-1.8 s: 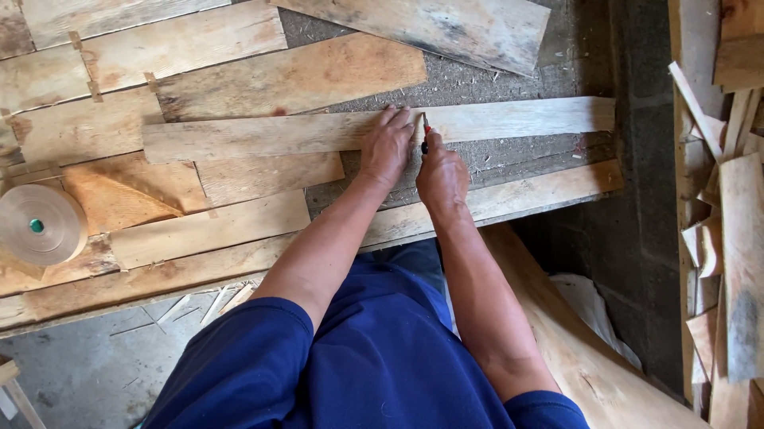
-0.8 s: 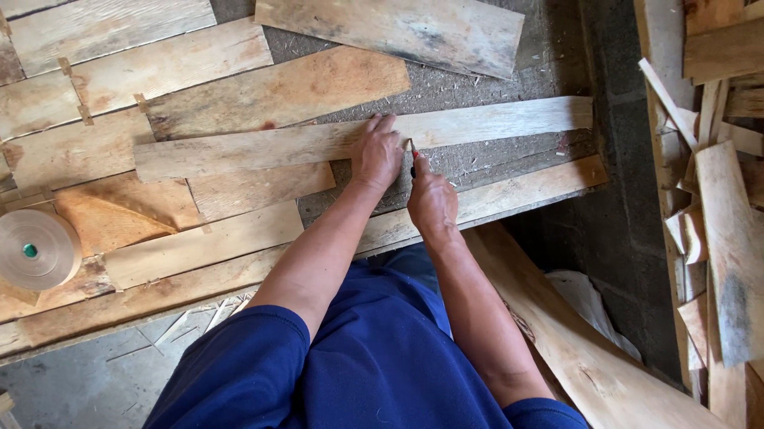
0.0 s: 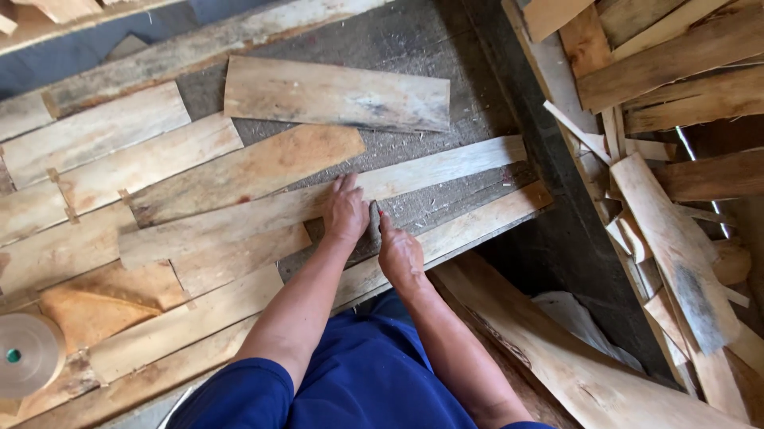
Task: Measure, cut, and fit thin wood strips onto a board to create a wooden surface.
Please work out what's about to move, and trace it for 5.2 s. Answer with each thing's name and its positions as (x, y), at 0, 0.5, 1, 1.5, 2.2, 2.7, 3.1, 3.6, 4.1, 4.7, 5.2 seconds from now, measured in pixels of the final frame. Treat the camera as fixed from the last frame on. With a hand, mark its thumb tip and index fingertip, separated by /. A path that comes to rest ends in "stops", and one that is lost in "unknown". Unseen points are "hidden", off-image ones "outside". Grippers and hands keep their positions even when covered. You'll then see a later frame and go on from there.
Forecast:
red utility knife: (380, 214) (383, 217) (388, 221) (372, 189) (366, 187) (366, 192) (373, 210) (378, 226) (369, 192) (366, 192) (360, 182)
left hand: (363, 203)/(360, 193) (364, 203)/(364, 194) (363, 201)/(361, 197) (355, 197)/(355, 190) (353, 196)/(352, 180) (351, 200)/(355, 181) (355, 199)/(354, 195) (355, 202)/(355, 200) (354, 198)/(357, 195) (353, 197)/(353, 200) (346, 196)/(349, 177)
right hand: (390, 239)/(385, 219) (392, 238)/(389, 222) (390, 232)/(392, 223) (374, 208)/(377, 183) (375, 203)/(371, 180) (374, 204)/(369, 191) (383, 226)/(378, 209) (389, 241)/(382, 222) (372, 209)/(372, 185) (369, 209)/(371, 185) (371, 194)/(367, 185)

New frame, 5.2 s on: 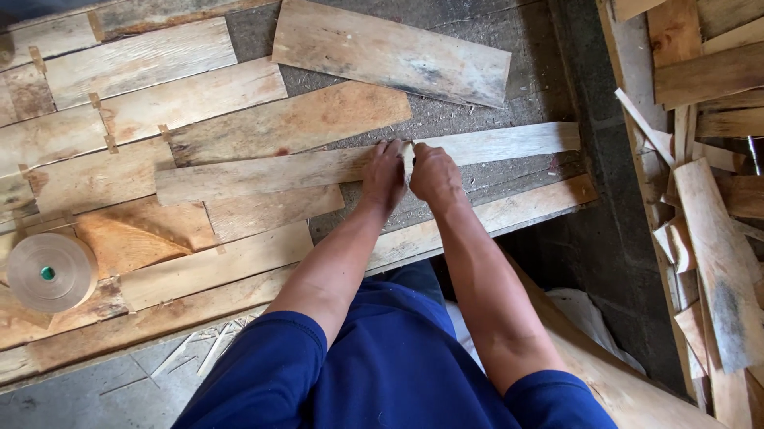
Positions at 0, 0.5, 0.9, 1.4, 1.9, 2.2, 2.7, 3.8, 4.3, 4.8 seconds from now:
red utility knife: (414, 150) (418, 177) (423, 195) (413, 162) (413, 164) (410, 160) (410, 172) (411, 229) (432, 238) (432, 238)
long thin wood strip: (283, 172) (283, 172) (283, 176) (281, 175) (280, 178) (279, 180) (280, 178) (278, 191) (282, 208) (192, 182)
shorter pale wood strip piece: hidden hidden hidden hidden hidden hidden (488, 156) (488, 156) (488, 183) (506, 191)
left hand: (397, 163)/(403, 143) (403, 166)/(399, 170) (400, 167)/(401, 163) (396, 163)/(398, 160) (392, 168)/(395, 171) (390, 171)/(399, 155) (388, 174)/(402, 158) (395, 191)/(396, 172) (391, 213)/(399, 172) (378, 226)/(385, 197)
right hand: (424, 165)/(421, 155) (426, 197)/(424, 186) (433, 210)/(425, 194) (417, 177)/(421, 150) (415, 179)/(418, 156) (416, 172)/(413, 157) (418, 186)/(410, 173) (418, 224)/(418, 202) (432, 192)/(424, 170) (421, 220)/(407, 186)

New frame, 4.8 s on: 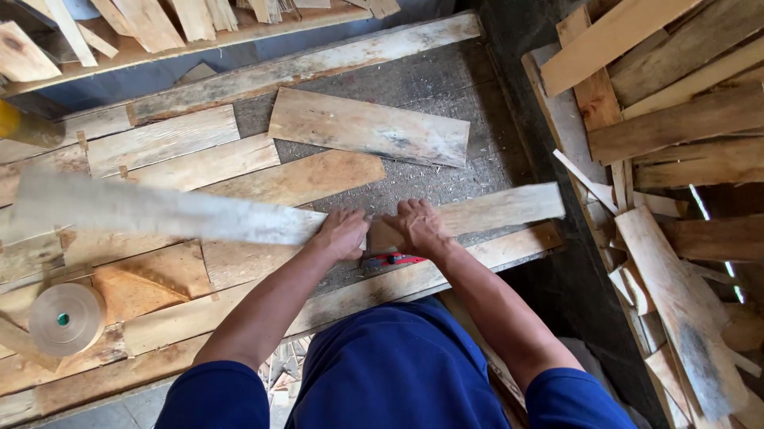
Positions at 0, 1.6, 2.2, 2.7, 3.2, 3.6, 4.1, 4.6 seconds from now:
long thin wood strip: (191, 214) (244, 183) (379, 165) (397, 215) (391, 183) (393, 186) (495, 125) (497, 127)
shorter pale wood strip piece: (472, 214) (639, 85) stops
left hand: (360, 252)/(366, 225) (394, 246)/(376, 253) (439, 300)/(412, 298) (361, 265)/(369, 280) (254, 133)/(288, 100) (321, 144)/(295, 116) (351, 252)/(327, 218) (348, 255)/(329, 218)

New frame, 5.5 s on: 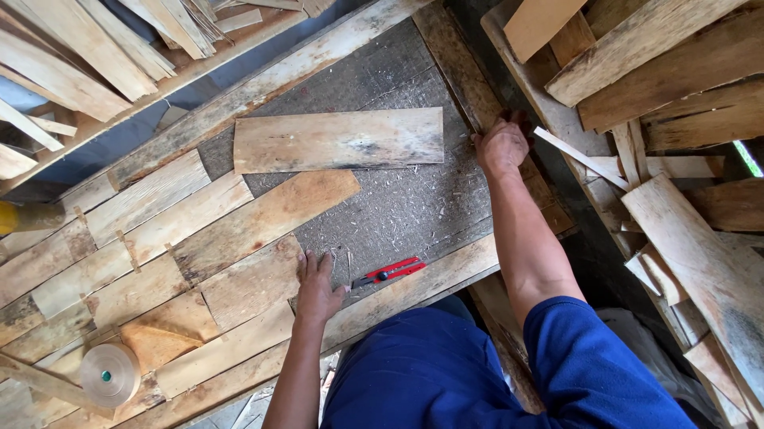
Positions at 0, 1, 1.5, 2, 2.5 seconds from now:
long thin wood strip: (486, 110) (493, 114) (488, 104) (480, 104) (465, 97)
right hand: (472, 135)/(506, 127) (499, 134)/(513, 121) (476, 137)/(495, 116) (449, 90)/(459, 61) (433, 66)/(434, 36)

